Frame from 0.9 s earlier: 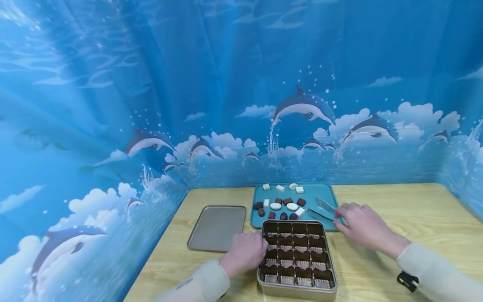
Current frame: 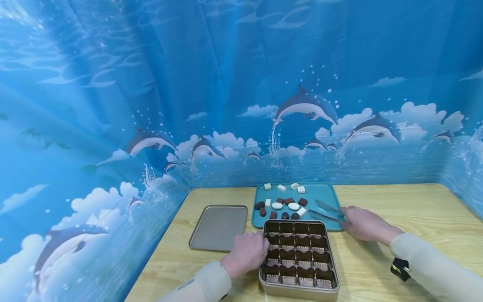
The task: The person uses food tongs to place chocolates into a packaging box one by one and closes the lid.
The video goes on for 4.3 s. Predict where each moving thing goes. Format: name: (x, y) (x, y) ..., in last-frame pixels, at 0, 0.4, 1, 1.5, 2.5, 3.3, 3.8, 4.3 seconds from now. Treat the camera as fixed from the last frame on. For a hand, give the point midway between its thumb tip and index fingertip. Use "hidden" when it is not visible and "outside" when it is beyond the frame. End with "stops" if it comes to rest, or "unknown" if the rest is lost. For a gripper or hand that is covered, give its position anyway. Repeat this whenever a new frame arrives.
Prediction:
metal food tongs: (334, 215) (330, 216) (326, 214) (333, 210) (335, 213) (314, 206) (318, 204) (336, 215)
white rectangular chocolate: (301, 211) (301, 211) (302, 210) (307, 205) (302, 231) stops
white oval chocolate: (294, 206) (294, 206) (294, 206) (294, 206) (294, 206) (294, 206) (297, 203) (311, 212)
right hand: (340, 219) (332, 223) (330, 216) (340, 213) (343, 216) (318, 207) (324, 207) (346, 217)

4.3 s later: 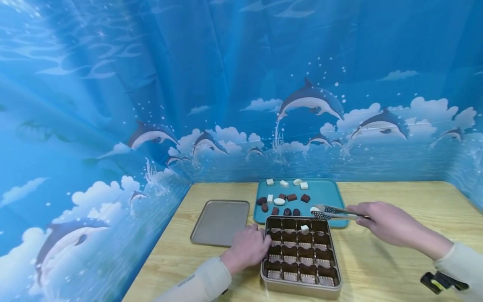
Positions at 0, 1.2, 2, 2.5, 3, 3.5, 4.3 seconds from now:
metal food tongs: (341, 214) (335, 198) (317, 188) (318, 186) (321, 193) (316, 215) (312, 200)
white oval chocolate: (315, 210) (318, 232) stops
white square chocolate: (303, 185) (303, 185) (303, 185) (304, 183) (304, 187) (295, 210) (289, 230)
right hand: (351, 216) (338, 204) (323, 196) (323, 192) (324, 196) (320, 216) (316, 203)

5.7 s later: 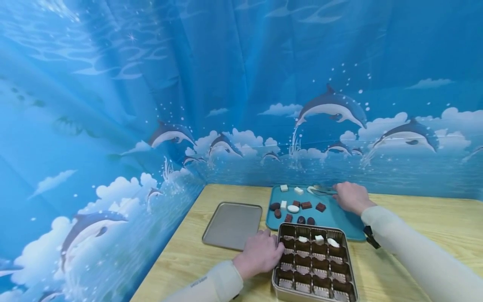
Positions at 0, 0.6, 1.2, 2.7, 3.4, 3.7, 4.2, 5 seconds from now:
metal food tongs: (328, 191) (325, 191) (329, 193) (315, 212) (308, 208) (309, 208) (311, 208) (323, 214)
white oval chocolate: (311, 190) (309, 189) (310, 189) (289, 236) stops
right hand: (332, 193) (329, 195) (333, 194) (320, 214) (313, 211) (313, 211) (316, 210) (330, 217)

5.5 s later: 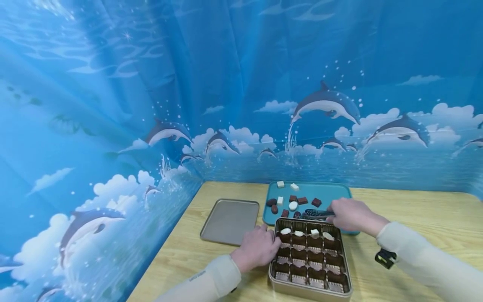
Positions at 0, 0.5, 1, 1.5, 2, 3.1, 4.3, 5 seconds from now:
metal food tongs: (323, 215) (322, 214) (328, 205) (346, 219) (352, 230) (333, 203) stops
dark oval chocolate: (306, 216) (307, 214) (309, 206) (323, 221) (331, 251) stops
right hand: (326, 219) (326, 217) (332, 207) (351, 221) (358, 234) (338, 206) (334, 206) (336, 203)

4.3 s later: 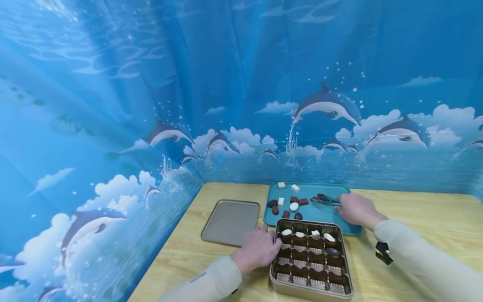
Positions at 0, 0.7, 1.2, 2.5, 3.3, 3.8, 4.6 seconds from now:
metal food tongs: (332, 201) (334, 200) (335, 204) (337, 234) (318, 215) (314, 215) (319, 208)
brown square chocolate: (316, 200) (315, 200) (317, 203) (315, 250) stops
right hand: (335, 207) (337, 204) (339, 208) (343, 236) (323, 216) (319, 216) (325, 209)

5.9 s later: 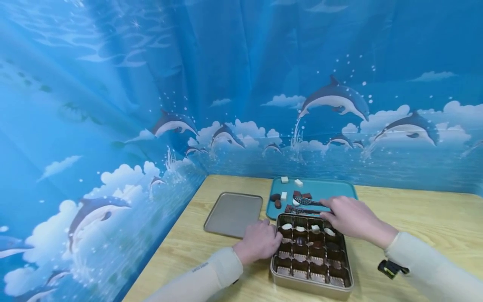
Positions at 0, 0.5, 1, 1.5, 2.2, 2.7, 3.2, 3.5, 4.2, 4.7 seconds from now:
metal food tongs: (313, 206) (306, 206) (305, 207) (305, 204) (312, 221) (309, 227) (306, 205) (309, 200) (312, 203) (313, 202)
brown rectangular chocolate: (288, 209) (288, 209) (288, 208) (288, 204) (289, 220) (286, 238) stops
right hand: (318, 209) (310, 208) (307, 209) (308, 206) (318, 221) (317, 225) (309, 207) (312, 202) (316, 203) (318, 202)

